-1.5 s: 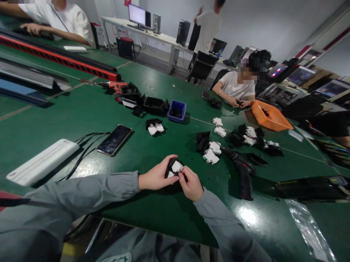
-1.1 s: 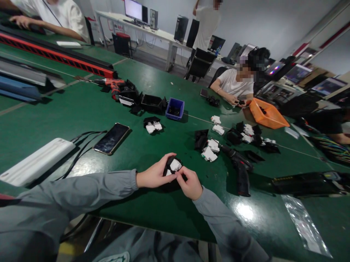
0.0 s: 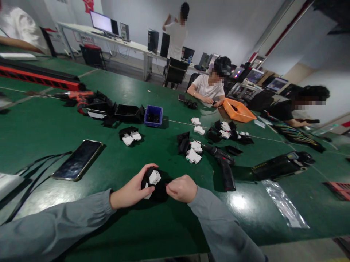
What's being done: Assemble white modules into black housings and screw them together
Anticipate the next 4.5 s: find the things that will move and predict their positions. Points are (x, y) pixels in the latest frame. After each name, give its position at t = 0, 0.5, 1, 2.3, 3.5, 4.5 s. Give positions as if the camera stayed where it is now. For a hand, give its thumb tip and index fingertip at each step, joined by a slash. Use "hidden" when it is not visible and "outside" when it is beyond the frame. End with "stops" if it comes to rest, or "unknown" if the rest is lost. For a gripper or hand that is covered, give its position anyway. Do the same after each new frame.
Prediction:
right hand: (167, 185)/(177, 193) (196, 161)/(204, 169) (191, 172)/(201, 179) (156, 193)/(156, 190) (159, 187)/(158, 184) (159, 186)/(160, 184)

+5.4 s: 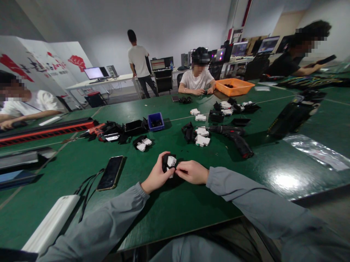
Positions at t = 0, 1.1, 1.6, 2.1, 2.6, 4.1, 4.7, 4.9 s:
right hand: (177, 172)/(179, 176) (179, 170)/(183, 172) (188, 152)/(188, 153) (189, 150)/(188, 151) (180, 168)/(175, 163) (228, 135)/(235, 135) (230, 139)/(233, 142) (233, 138)/(235, 141)

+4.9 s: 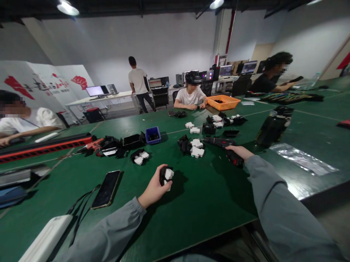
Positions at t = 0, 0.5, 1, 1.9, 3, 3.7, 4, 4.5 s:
black housing with white modules: (167, 176) (165, 175) (148, 165) (152, 165) stops
black cordless drill: (229, 148) (233, 143) (199, 166) (199, 171) (202, 174) stops
left hand: (171, 181)/(168, 166) (169, 178)/(165, 165) (154, 166)/(147, 158) (158, 170)/(150, 158) (157, 169)/(150, 158) (157, 169)/(150, 158) (157, 169)/(151, 158) (158, 171)/(152, 158)
right hand: (224, 148)/(227, 151) (233, 136)/(222, 136) (200, 161)/(197, 174) (199, 164)/(196, 171) (199, 164)/(197, 171) (199, 163)/(196, 171) stops

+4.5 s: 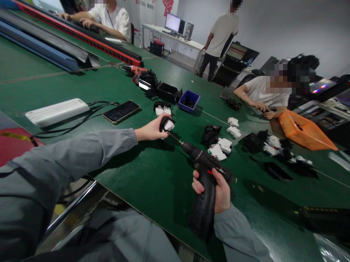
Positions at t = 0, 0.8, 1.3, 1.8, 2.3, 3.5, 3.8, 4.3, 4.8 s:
black housing with white modules: (167, 125) (167, 125) (167, 125) (167, 126) (164, 125) (185, 122) stops
black cordless drill: (207, 180) (206, 181) (206, 181) (207, 180) (212, 183) (223, 192) (237, 187) (254, 182) (266, 195)
left hand: (167, 135)/(171, 119) (169, 135)/(170, 117) (169, 134)/(169, 116) (168, 135)/(169, 116) (163, 133)/(171, 118) (175, 130)/(181, 124) (173, 134)/(177, 132) (173, 135)/(176, 135) (173, 136)/(176, 137)
right hand: (211, 168)/(199, 172) (208, 169)/(199, 173) (207, 170)/(199, 174) (208, 170)/(201, 175) (208, 166)/(196, 171) (211, 166)/(200, 169) (230, 175)/(227, 187) (253, 182)/(256, 188) (224, 163)/(231, 155)

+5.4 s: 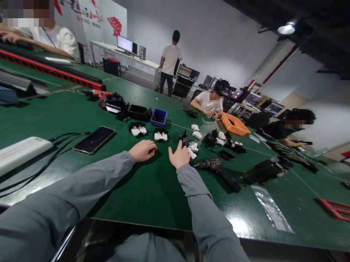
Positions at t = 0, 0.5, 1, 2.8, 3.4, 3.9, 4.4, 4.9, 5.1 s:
black housing shell: (181, 144) (170, 141) (139, 146) (147, 150) (148, 155) (145, 141) (143, 143) (144, 144) (141, 143)
white module with black end piece: (192, 154) (192, 154) (192, 154) (160, 155) (158, 159) (148, 141) (147, 143) (147, 144) (144, 143)
left hand: (154, 151)/(156, 152) (155, 143)/(156, 143) (140, 139)/(145, 141) (147, 145)/(149, 146) (149, 154)/(154, 148) (143, 144)/(148, 142) (142, 143)/(146, 142) (143, 143)/(148, 142) (142, 137)/(148, 142)
right hand: (171, 147)/(182, 140) (161, 156)/(170, 144) (160, 157)/(168, 145) (159, 163)/(164, 148) (152, 168)/(159, 149) (174, 151)/(175, 146) (191, 154)/(195, 155) (159, 163)/(161, 160) (161, 160)/(159, 159)

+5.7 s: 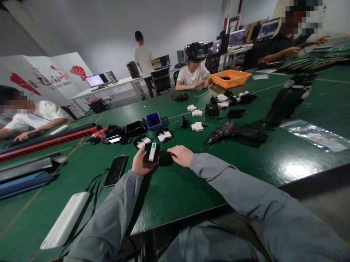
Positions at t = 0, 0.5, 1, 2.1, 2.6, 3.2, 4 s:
right hand: (173, 156)/(167, 152) (175, 149)/(170, 149) (182, 142)/(178, 142) (202, 133)/(202, 129) (197, 133)/(202, 129) (201, 131)/(202, 130) (190, 142)/(190, 144)

